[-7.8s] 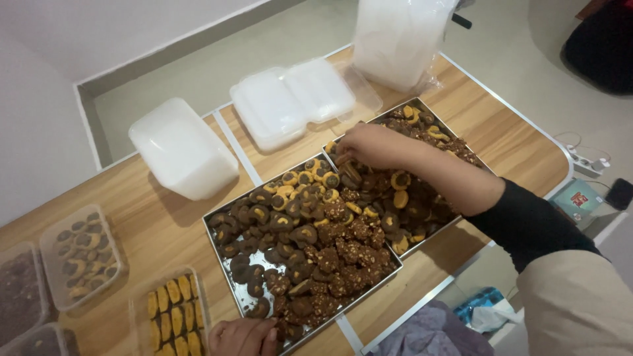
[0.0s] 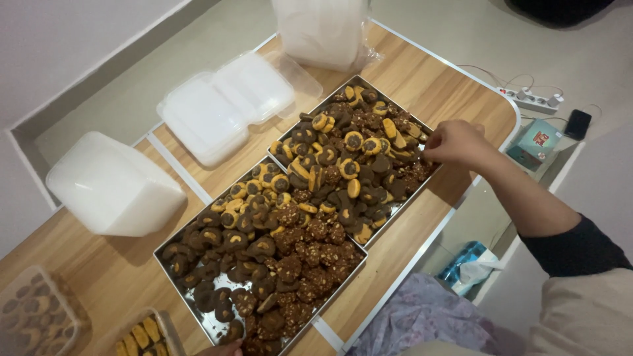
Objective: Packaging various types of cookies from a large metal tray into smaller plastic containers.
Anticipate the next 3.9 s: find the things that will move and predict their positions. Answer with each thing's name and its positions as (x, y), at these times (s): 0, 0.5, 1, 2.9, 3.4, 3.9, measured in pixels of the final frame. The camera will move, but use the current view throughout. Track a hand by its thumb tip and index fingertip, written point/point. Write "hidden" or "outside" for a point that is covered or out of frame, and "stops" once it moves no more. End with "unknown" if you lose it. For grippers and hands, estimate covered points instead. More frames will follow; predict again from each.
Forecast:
oblong yellow chocolate sandwich cookie: (427, 154) (423, 131) (356, 147) (336, 162) stops
oblong yellow chocolate sandwich cookie: (390, 129) (390, 129) (390, 129) (390, 129) (382, 112) (390, 127)
right hand: (421, 155)/(427, 153) (435, 122)/(428, 118) (357, 157)/(345, 146) (397, 129)/(390, 115) (389, 113)/(374, 109) (391, 130)/(388, 124)

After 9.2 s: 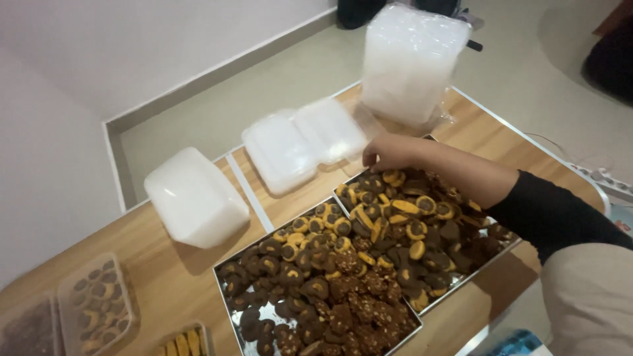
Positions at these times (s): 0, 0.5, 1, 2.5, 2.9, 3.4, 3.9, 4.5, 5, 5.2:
clear plastic container of oblong yellow cookies: (181, 344) (181, 344) (181, 344) outside outside outside outside outside outside outside
oblong yellow chocolate sandwich cookie: (374, 168) (375, 168) (364, 257) outside hidden hidden hidden hidden hidden hidden
right hand: (371, 172)/(368, 167) (384, 163)/(374, 153) (384, 260)/(382, 255) (336, 326)/(324, 316) (335, 323)/(325, 313) (336, 322)/(328, 315) (335, 323)/(328, 321) stops

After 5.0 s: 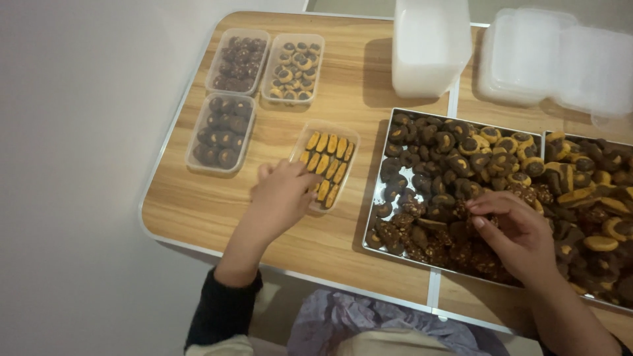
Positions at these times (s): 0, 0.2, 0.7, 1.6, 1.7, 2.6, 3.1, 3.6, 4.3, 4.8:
left hand: (310, 193)/(320, 183) (321, 185)/(324, 186) (324, 205)/(337, 189) (316, 197)/(329, 198) (317, 192)/(330, 196) (320, 198)/(323, 195) (290, 180)/(283, 196) (303, 197)/(296, 205) (305, 198)/(296, 207) (312, 203)/(301, 208)
right hand: (475, 219)/(471, 214) (476, 218)/(473, 214) (480, 220)/(476, 214) (484, 216)/(482, 212) stops

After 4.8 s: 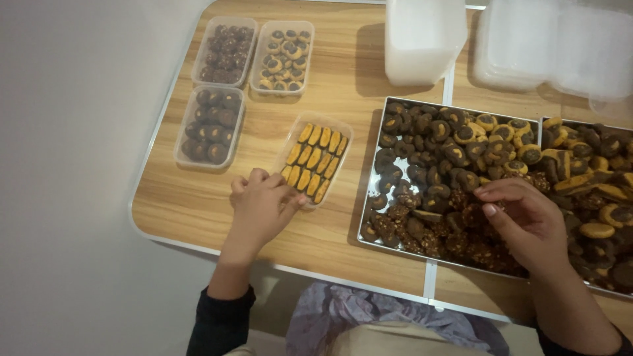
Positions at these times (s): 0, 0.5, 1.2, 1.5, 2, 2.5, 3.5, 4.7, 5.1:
oblong yellow chocolate sandwich cookie: hidden hidden hidden outside outside (629, 175) (622, 174) (599, 175) (599, 175)
left hand: (307, 197)/(296, 202) (312, 201)/(301, 203) (318, 207)/(315, 207) (326, 201)/(318, 206) (392, 229)/(380, 232) (394, 230)/(382, 233) (393, 232)/(383, 236) (380, 228)/(371, 230) (376, 228)/(367, 228)
right hand: (486, 206)/(482, 201) (485, 206)/(482, 202) (602, 205)/(603, 198) outside (631, 244)/(629, 238) (609, 187)/(629, 167) (625, 185)/(629, 171) outside outside

